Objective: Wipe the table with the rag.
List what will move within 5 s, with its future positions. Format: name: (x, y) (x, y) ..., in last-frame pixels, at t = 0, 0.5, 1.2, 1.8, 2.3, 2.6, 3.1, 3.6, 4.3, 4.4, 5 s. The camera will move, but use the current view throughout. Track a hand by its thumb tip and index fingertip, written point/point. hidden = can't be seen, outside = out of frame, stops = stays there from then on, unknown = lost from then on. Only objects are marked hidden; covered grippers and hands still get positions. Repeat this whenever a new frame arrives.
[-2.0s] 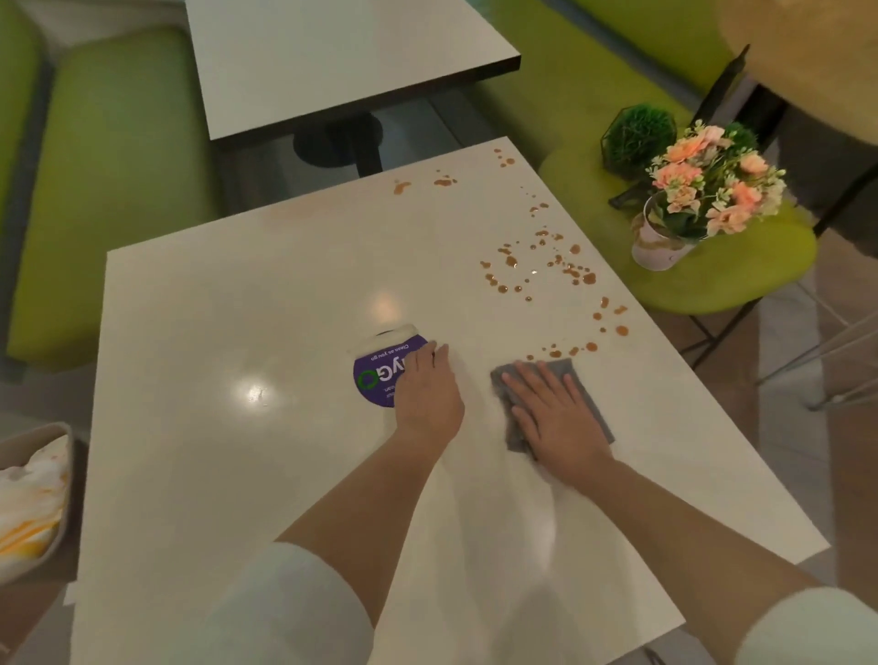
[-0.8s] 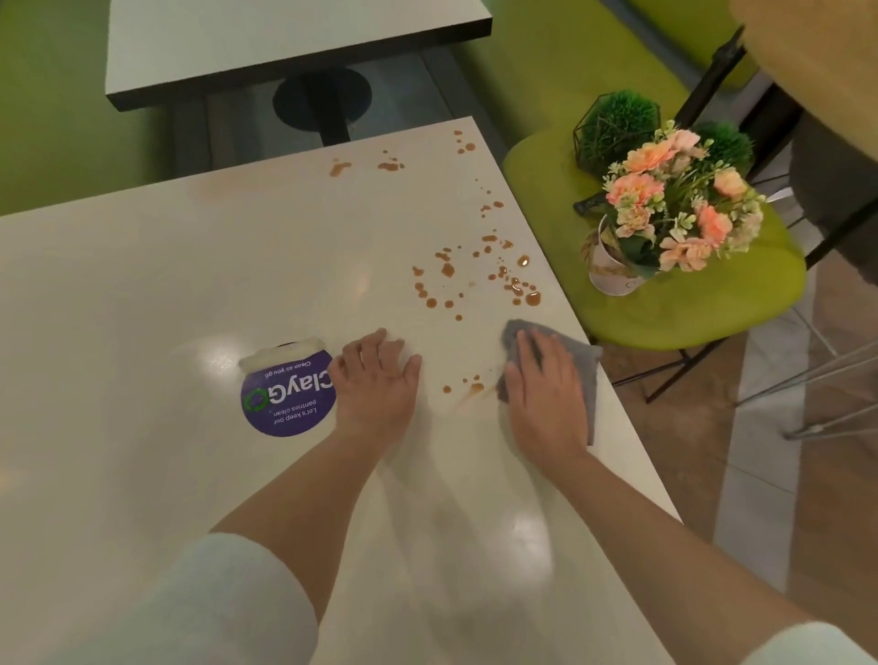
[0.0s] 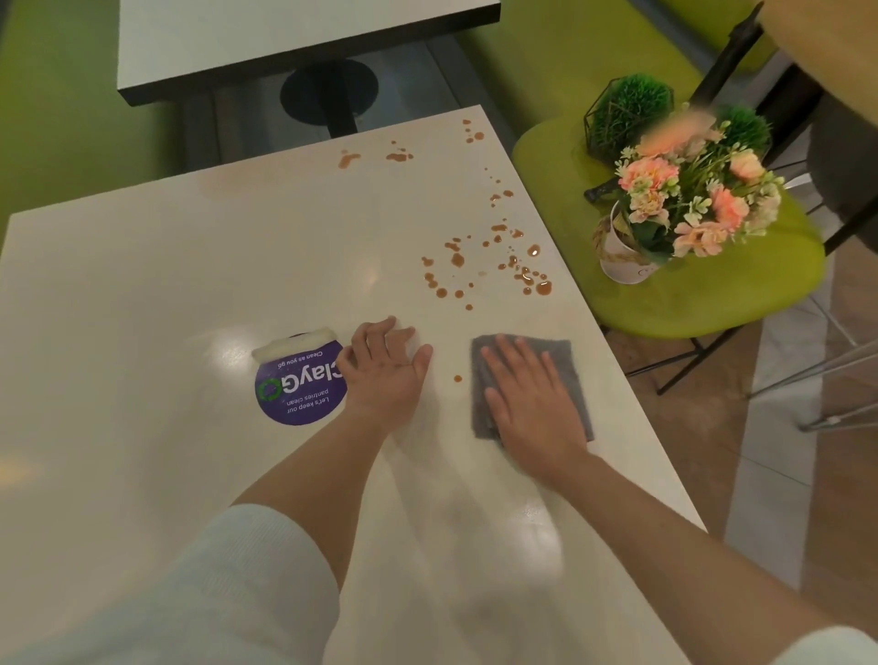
gray folded rag: (530, 388) (511, 414) (491, 400) (532, 372) (550, 336) (517, 322) (512, 307) (512, 265) (499, 271) (515, 250) (465, 277)
left hand: (420, 343)/(404, 323) (421, 345)/(403, 324) (401, 346)/(396, 320) (407, 299)/(381, 272) stops
right hand: (497, 386)/(492, 347) (479, 419)/(454, 391) (457, 392)/(455, 353) (504, 370)/(490, 335) (524, 334)/(512, 305) (488, 319)/(480, 290) (481, 311)/(466, 283) (486, 259)/(480, 233) (474, 271)/(458, 251) (491, 242)/(482, 219) (442, 279)/(422, 259)

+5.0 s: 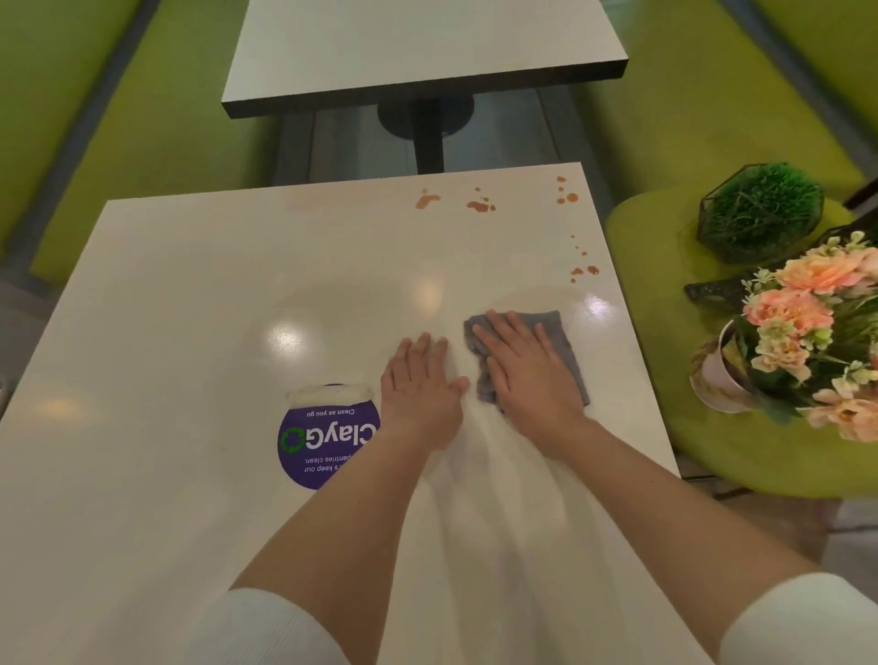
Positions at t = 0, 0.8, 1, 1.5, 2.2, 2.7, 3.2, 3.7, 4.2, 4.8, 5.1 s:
gray folded rag: (525, 359) (535, 335) (543, 342) (550, 330) (556, 313) (567, 278) (576, 263) (532, 275) (567, 263) (573, 192) (570, 215)
left hand: (457, 369)/(434, 331) (455, 371)/(436, 332) (456, 373)/(436, 334) (457, 374)/(438, 339) (415, 293)/(436, 273) (428, 267)/(435, 262) (430, 267)/(438, 259) (431, 270)/(438, 259) (433, 265)/(439, 259) (438, 258)/(440, 250) (439, 254)/(432, 246)
right hand: (499, 358)/(482, 326) (501, 324)/(499, 292) (512, 336)/(500, 307) (517, 317)/(514, 284) (525, 305)/(518, 276) (542, 258)/(548, 231) (553, 240)/(572, 211) (501, 263)/(503, 233) (540, 244)/(550, 226) (566, 179)/(576, 159) (541, 201)/(546, 175)

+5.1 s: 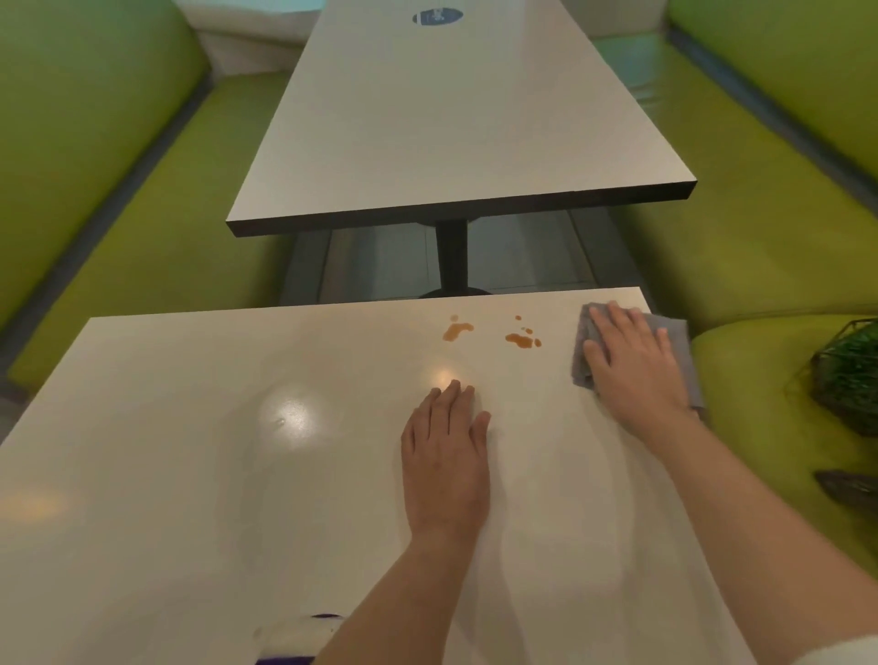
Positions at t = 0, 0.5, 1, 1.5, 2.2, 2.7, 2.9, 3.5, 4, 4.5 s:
gray folded rag: (635, 357) (632, 344) (565, 338) (544, 374) (590, 391) (529, 412) (553, 362) (470, 345) (513, 326) (523, 329)
left hand: (475, 413)/(463, 393) (474, 413)/(462, 395) (475, 414)/(462, 396) (469, 413)/(460, 395) (461, 415)/(453, 387) (457, 421)/(447, 385) (453, 418)/(444, 385) (455, 422)/(442, 386) (453, 419)/(437, 385) (449, 425)/(449, 401)
right hand: (598, 338)/(600, 304) (600, 326)/(608, 293) (527, 324)/(527, 291) (502, 368)/(496, 329) (548, 374)/(540, 340) (474, 418)/(460, 378) (519, 349)/(511, 317) (435, 348)/(416, 319) (481, 330)/(455, 308) (496, 334)/(463, 306)

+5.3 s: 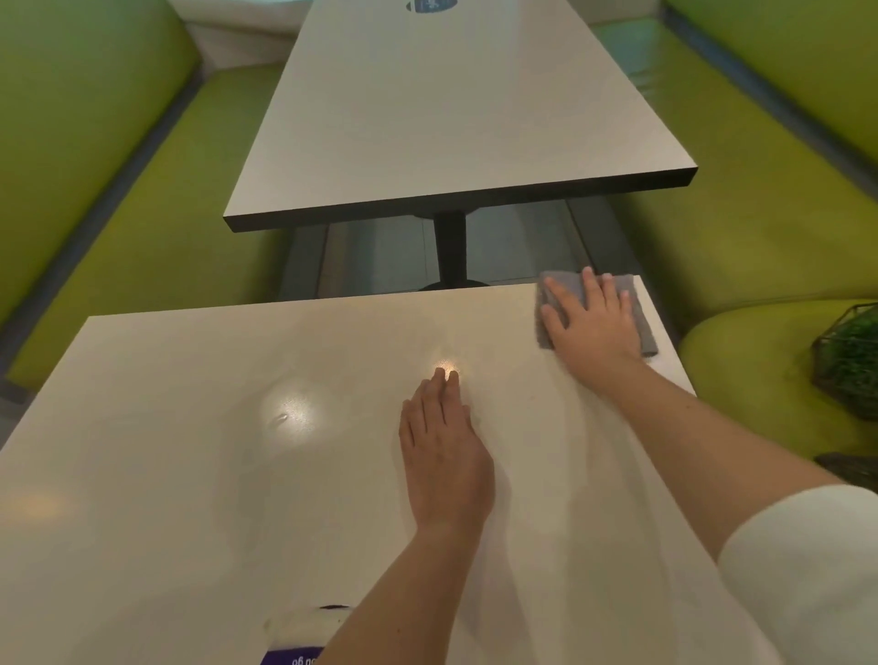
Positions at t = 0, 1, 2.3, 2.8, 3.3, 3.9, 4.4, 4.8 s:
gray folded rag: (594, 314) (534, 346) (576, 344) (580, 346) (538, 335) (627, 308) (417, 349) (583, 339)
left hand: (454, 416)/(445, 382) (463, 407)/(446, 379) (465, 404)/(449, 381) (465, 404)/(449, 381) (465, 405)/(452, 381) (460, 408)/(454, 391) (382, 407)/(391, 399) (334, 519)/(343, 499)
right hand: (550, 305)/(554, 274) (490, 343)/(483, 307) (644, 318)/(633, 277) (594, 323)/(597, 322) (504, 322)/(513, 290) (601, 293)/(609, 267) (381, 353)/(383, 318) (548, 331)/(554, 298)

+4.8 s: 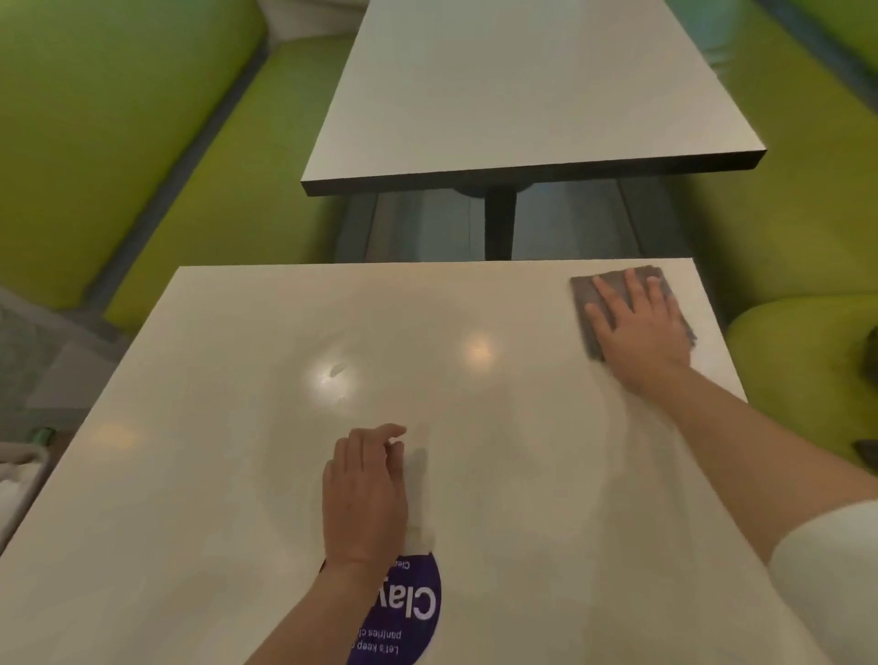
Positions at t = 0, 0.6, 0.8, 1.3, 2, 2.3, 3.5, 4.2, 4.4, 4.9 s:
gray folded rag: (630, 315) (435, 376) (538, 331) (421, 308) (468, 372) (597, 389) (680, 468) (740, 577) (605, 603) outside
left hand: (392, 449)/(399, 435) (379, 448)/(381, 443) (386, 448)/(384, 450) (386, 444)/(389, 450) (387, 442)/(386, 446) (387, 442)/(385, 447) (380, 445)/(384, 444) (375, 567)/(401, 533) (381, 625)/(416, 549) (348, 587)/(388, 537)
right hand: (596, 304)/(604, 275) (403, 378)/(396, 348) (507, 325)/(506, 295) (384, 305)/(393, 274) (432, 369)/(434, 336) (558, 382)/(567, 343) (639, 447)/(661, 408) (700, 547)/(720, 496) (562, 581)/(580, 521) (554, 658)/(572, 573)

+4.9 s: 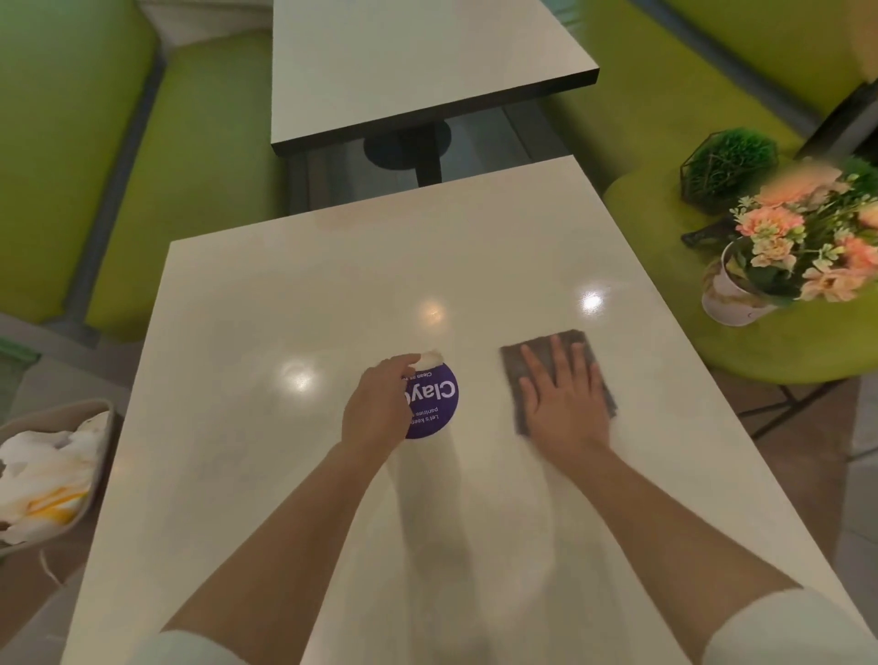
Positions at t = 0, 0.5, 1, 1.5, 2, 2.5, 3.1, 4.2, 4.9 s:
gray folded rag: (557, 383) (438, 419) (679, 421) (619, 504) (555, 562) (743, 563) outside (630, 605) outside
left hand: (393, 388)/(412, 355) (378, 427)/(378, 427) (411, 454)/(418, 462) (466, 582)/(446, 536) (441, 646)/(437, 588) (439, 640)/(436, 584) (443, 649)/(433, 587) (419, 658)/(439, 589) outside
right hand: (530, 380)/(532, 346) (406, 428)/(405, 393) (645, 408)/(665, 379) (588, 511)/(577, 459) (520, 578)/(513, 516) (711, 560)/(702, 504) outside/(549, 648) (578, 612)/(587, 541) outside/(402, 614)

